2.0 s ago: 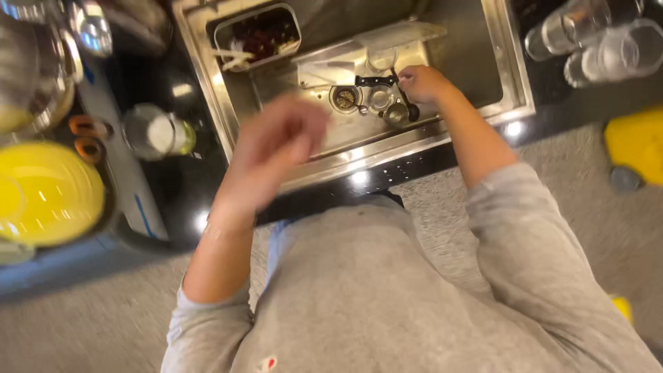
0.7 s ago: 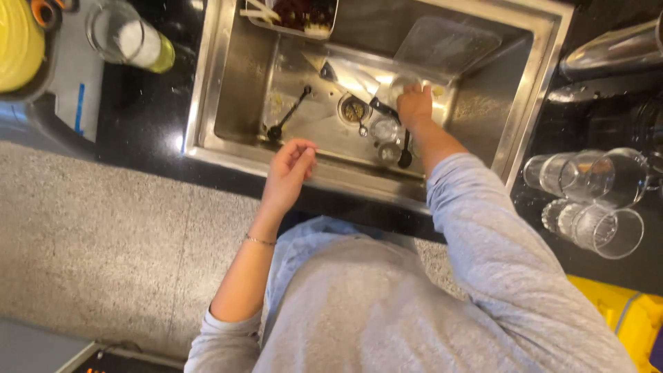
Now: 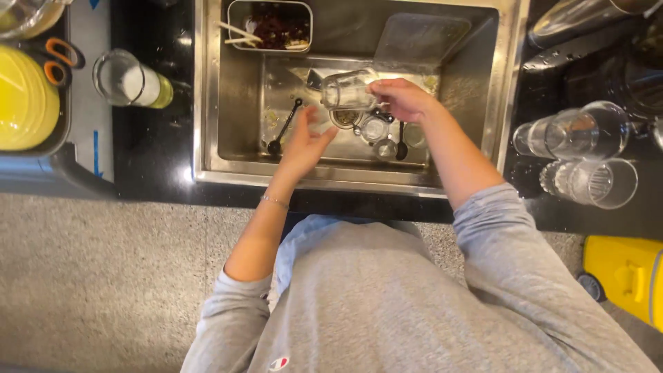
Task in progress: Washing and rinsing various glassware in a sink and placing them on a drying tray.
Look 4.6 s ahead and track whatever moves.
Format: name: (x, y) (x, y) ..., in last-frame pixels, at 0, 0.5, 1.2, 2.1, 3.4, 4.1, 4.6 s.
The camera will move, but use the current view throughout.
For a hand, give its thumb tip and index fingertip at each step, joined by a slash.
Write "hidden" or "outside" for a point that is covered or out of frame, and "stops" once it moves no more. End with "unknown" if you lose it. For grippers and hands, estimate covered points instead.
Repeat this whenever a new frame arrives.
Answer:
clear drinking glass: (347, 90) (331, 84) (318, 58) (380, 61) (409, 74) (354, 96) (329, 110)
blue scrubbing sponge: hidden hidden outside outside outside outside (402, 51)
left hand: (332, 129)/(320, 111) (342, 105)/(313, 74) (283, 67)/(316, 68) (394, 60)/(398, 55) (421, 86)/(410, 30) (363, 117)/(337, 68) (349, 127)/(315, 85)
right hand: (373, 87)/(367, 90) (369, 75)/(366, 77) outside (396, 55)/(416, 29) outside outside (398, 42)/(398, 29)

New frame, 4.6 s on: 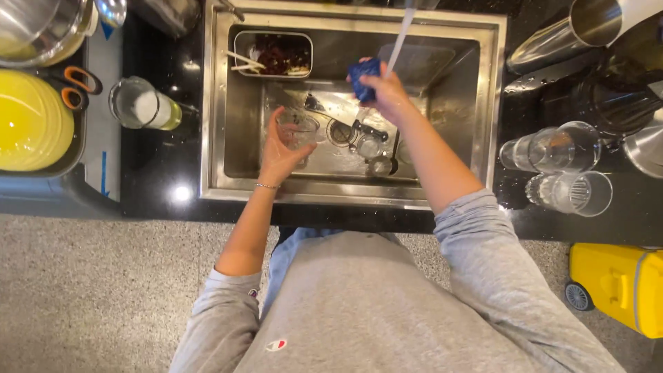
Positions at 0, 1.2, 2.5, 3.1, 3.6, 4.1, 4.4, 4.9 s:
clear drinking glass: (296, 130) (95, 168) (147, 149) (292, 127) (317, 126) (311, 140) (323, 114) (319, 118)
blue scrubbing sponge: (365, 79) (125, 109) (123, 113) (311, 126) (326, 137) (337, 134) (350, 122) (332, 132)
left hand: (315, 147)/(283, 107) (160, 166)/(104, 152) (192, 155)/(161, 135) (311, 147)/(312, 99) (324, 153)/(331, 111) (320, 152)/(340, 125) (331, 133)/(324, 91) (317, 100)/(324, 104)
right hand: (362, 70)/(363, 59) (146, 100)/(137, 102) (117, 84)/(124, 82) (309, 85)/(293, 109) (354, 109)/(322, 121) (324, 134)/(324, 131) (353, 106)/(345, 108) (330, 117)/(320, 109)

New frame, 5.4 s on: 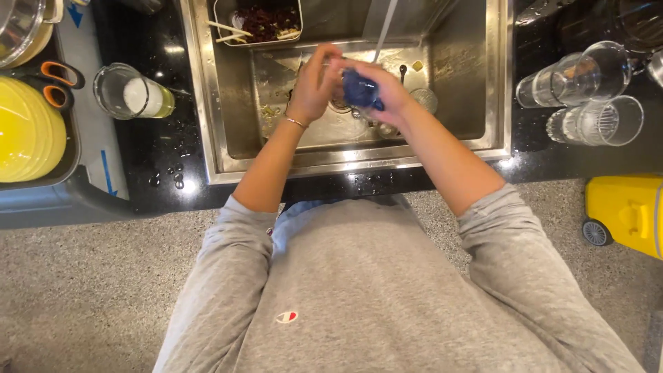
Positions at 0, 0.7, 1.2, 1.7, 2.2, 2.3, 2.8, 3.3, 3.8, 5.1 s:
clear drinking glass: (342, 85) (376, 65) (327, 92) (361, 101) stops
small clear glass: (374, 105) (374, 105) (374, 105) (374, 105) (380, 103) (375, 100) (370, 50) (390, 57) (393, 58) (374, 58)
blue scrubbing sponge: (360, 90) (428, 56) (441, 92) (443, 88) (455, 87) (453, 90) (448, 93) (442, 93) (437, 93) (378, 46)
left hand: (338, 63)/(337, 54) (365, 95)/(361, 42) (319, 125)/(331, 86) (348, 119)/(345, 86) (377, 113)/(385, 107) (364, 118)/(382, 102) (386, 48)/(382, 41) (396, 55)/(392, 57) (381, 32)/(397, 42) (366, 28)/(390, 39)
right hand: (352, 69)/(334, 66) (449, 33)/(426, 35) (460, 75)/(436, 74) (462, 72)/(439, 74) (468, 75)/(445, 76) (470, 78)/(447, 78) (462, 82)/(458, 81) (457, 75)/(449, 79) (451, 77)/(442, 80) (351, 92)/(367, 51)

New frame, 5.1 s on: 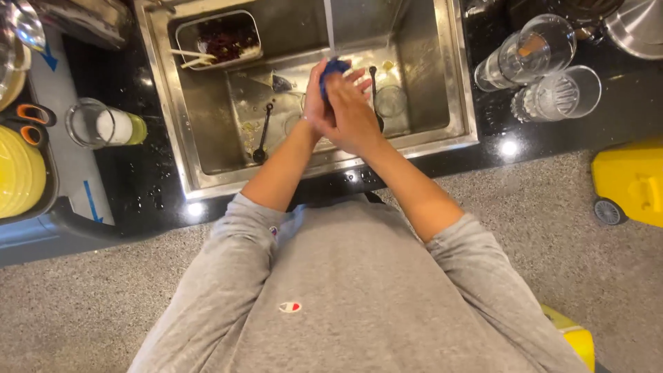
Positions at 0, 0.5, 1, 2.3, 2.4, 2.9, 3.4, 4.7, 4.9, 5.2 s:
small clear glass: (336, 85) (321, 86) (324, 92) (339, 94) (337, 99) (347, 80) (369, 55) (362, 52) (363, 57) (369, 62)
blue scrubbing sponge: (333, 76) (311, 96) (325, 91) (344, 99) (345, 102) (352, 87) (381, 75) (418, 113) stops
left hand: (322, 58)/(349, 64) (301, 65)/(330, 64) (315, 67)/(327, 61) (337, 67)/(337, 76) (319, 58)/(330, 69) (348, 46)/(342, 53) (382, 37)/(364, 54) (344, 32)/(368, 40) (347, 38)/(369, 47) (358, 42)/(379, 49)
right hand: (313, 124)/(323, 81) (299, 121)/(319, 105) (325, 84)/(322, 89) (347, 73)/(331, 87) (353, 70)/(345, 88) (363, 60)/(346, 74) (405, 52)/(379, 73) (425, 90)/(414, 102) stops

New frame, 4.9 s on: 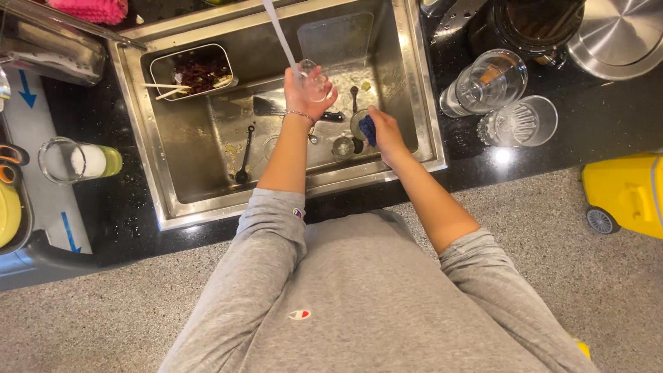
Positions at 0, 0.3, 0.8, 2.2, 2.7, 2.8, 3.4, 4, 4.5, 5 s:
small clear glass: (312, 80) (320, 83) (320, 75) (307, 66) (303, 78) (303, 58) (317, 65) (318, 60) (312, 74) (314, 60)
left hand: (294, 64)/(318, 70) (305, 66)/(329, 70) (318, 68)/(315, 78) (289, 40)/(310, 35) (316, 54)/(313, 56) (324, 56)/(308, 40) (283, 52)/(309, 51) (302, 27)/(316, 33) (294, 45)/(314, 49) (309, 29)/(322, 41)

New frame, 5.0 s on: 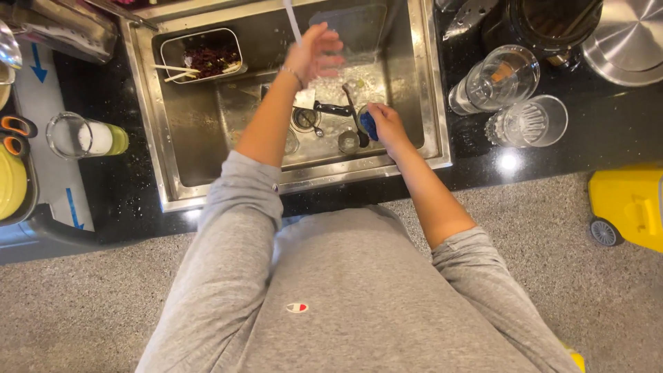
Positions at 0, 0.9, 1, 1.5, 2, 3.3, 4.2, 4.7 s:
small clear glass: (325, 56) (327, 74) (328, 69) (325, 71) (291, 121) (251, 127) (176, 179) outside
blue scrubbing sponge: (369, 125) (368, 131) (369, 132) (368, 140) (359, 150) (342, 155) (288, 159) (90, 172)
left hand: (322, 24)/(335, 37) (341, 46)/(344, 67) (322, 38)/(343, 58) (344, 82)/(329, 63) (307, 138)/(287, 112) (250, 116)/(255, 93) (138, 185)/(164, 159) outside
right hand: (369, 104)/(363, 112) (369, 111)/(364, 118) (370, 112)/(364, 120) (365, 123)/(360, 126) (353, 134)/(352, 141) (338, 136)/(334, 142) (293, 151)/(284, 145) (97, 178)/(71, 165)

